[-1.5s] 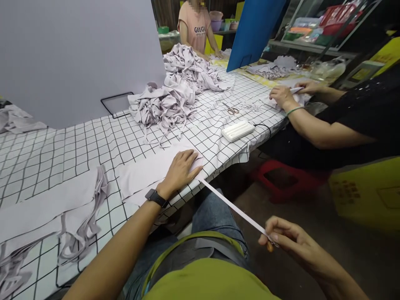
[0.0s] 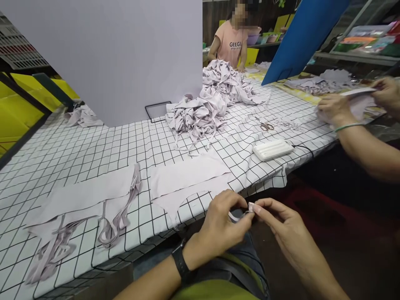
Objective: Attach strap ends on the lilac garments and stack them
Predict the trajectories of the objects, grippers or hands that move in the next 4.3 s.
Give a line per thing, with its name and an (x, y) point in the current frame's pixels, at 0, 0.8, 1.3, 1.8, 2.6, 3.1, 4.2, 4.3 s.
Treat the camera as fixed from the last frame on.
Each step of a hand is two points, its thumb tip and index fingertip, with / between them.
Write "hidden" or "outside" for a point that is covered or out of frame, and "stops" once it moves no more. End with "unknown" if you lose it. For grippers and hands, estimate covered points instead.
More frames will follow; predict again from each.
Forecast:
left hand: (250, 212)/(248, 210) (242, 210)/(244, 212) (242, 202)/(241, 202) (233, 206)/(235, 206) (241, 206)/(246, 205) (242, 200)/(243, 205) (237, 207)/(241, 205) (236, 208)/(240, 205)
right hand: (252, 205)/(252, 209) (247, 200)/(247, 202) (243, 194)/(242, 196) (247, 191)/(246, 194) (246, 194)/(247, 194) (249, 197)/(249, 195) (243, 200)/(242, 203) (243, 200)/(243, 202)

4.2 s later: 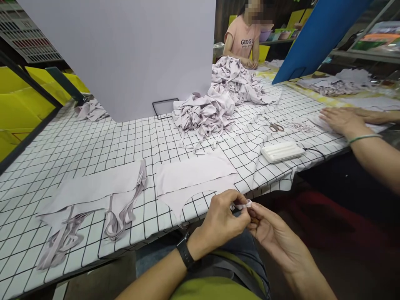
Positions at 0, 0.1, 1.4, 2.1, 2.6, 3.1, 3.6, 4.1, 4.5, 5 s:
left hand: (243, 209)/(248, 208) (242, 210)/(246, 207) (241, 213)/(247, 213) (240, 210)/(244, 207) (241, 211)/(247, 207) (245, 215)/(250, 213) (244, 212)/(250, 210) (240, 212)/(245, 209) (246, 230)/(254, 231) (275, 254)/(278, 262)
right hand: (250, 203)/(248, 205) (249, 202)/(249, 204) (251, 201)/(246, 205) (256, 202)/(256, 202) (255, 203)/(253, 198) (251, 213)/(252, 218) (260, 204)/(249, 201) (259, 203)/(258, 210) (296, 233)/(287, 229) (282, 250)/(276, 253)

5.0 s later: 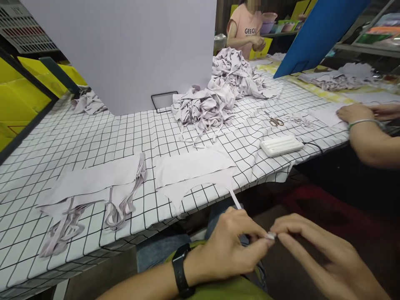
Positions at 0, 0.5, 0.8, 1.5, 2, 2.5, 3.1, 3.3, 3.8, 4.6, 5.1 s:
small orange-handled tool: hidden hidden hidden hidden (225, 181) (224, 178) (234, 198) (237, 204) (245, 222) hidden hidden
left hand: (271, 242)/(273, 249) (252, 219)/(254, 230) (238, 197)/(238, 204) (211, 177)/(215, 175) (209, 168)/(213, 172) (211, 169)/(212, 175) (207, 170)/(209, 177) (207, 171)/(209, 178) (197, 178)/(202, 171) (180, 206)/(178, 202) (180, 205)/(178, 202)
right hand: (278, 238)/(272, 241) (253, 208)/(252, 215) (243, 197)/(242, 205) (223, 177)/(224, 185) (214, 165)/(221, 178) (213, 163)/(219, 176) (219, 183)/(221, 194) (231, 202)/(232, 210) (246, 211)/(246, 204) (184, 234)/(190, 241) (225, 270)/(230, 284)

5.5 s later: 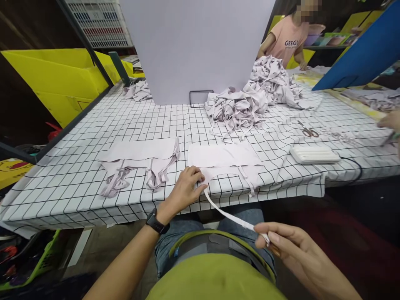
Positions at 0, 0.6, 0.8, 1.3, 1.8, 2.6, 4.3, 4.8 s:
lilac strappy garment: (223, 163) (222, 158) (224, 158) (224, 159) (225, 158) (224, 159) (131, 186) (146, 156)
small orange-handled tool: (274, 248) (245, 208) (238, 198) (224, 178) (221, 166) (223, 169) hidden hidden
left hand: (205, 184)/(206, 183) (221, 193)/(224, 196) (217, 188)/(217, 192) (209, 166)/(211, 169) (212, 160)/(214, 165) (210, 163)/(210, 170) (43, 168)/(47, 169) (110, 146)/(113, 142)
right hand: (266, 232)/(255, 231) (224, 195)/(220, 203) (217, 190)/(215, 195) (215, 162)/(221, 177) (215, 155)/(220, 164) (211, 156)/(223, 167) unknown

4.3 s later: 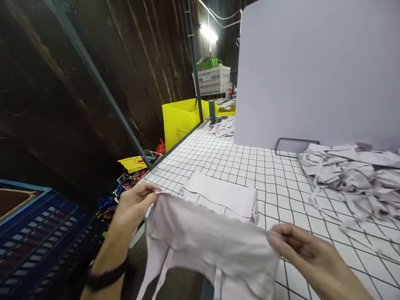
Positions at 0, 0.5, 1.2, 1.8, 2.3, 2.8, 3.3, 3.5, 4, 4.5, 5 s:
lilac strappy garment: (211, 246) (219, 198) stops
lilac strappy garment: hidden hidden (372, 209) outside hidden outside outside outside (396, 245) (376, 284) (364, 287)
left hand: (163, 194)/(163, 193) (192, 174)/(195, 172) (238, 191)/(239, 187) (389, 226)/(396, 208) unknown

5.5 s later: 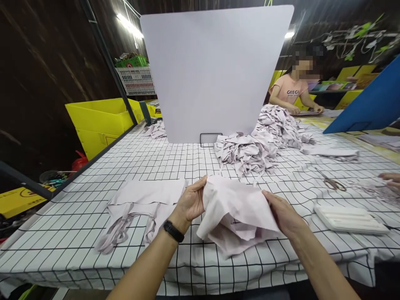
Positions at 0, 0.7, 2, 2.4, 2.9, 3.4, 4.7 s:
lilac strappy garment: (236, 215) (235, 226) (271, 225) (278, 219) hidden outside (232, 224)
left hand: (209, 178)/(211, 182) (241, 199)/(243, 196) (214, 190)/(203, 191) (205, 175)/(203, 175) unknown
right hand: (259, 191)/(256, 198) (258, 196)/(256, 202) (346, 212)/(346, 233) (378, 208)/(360, 220) unknown

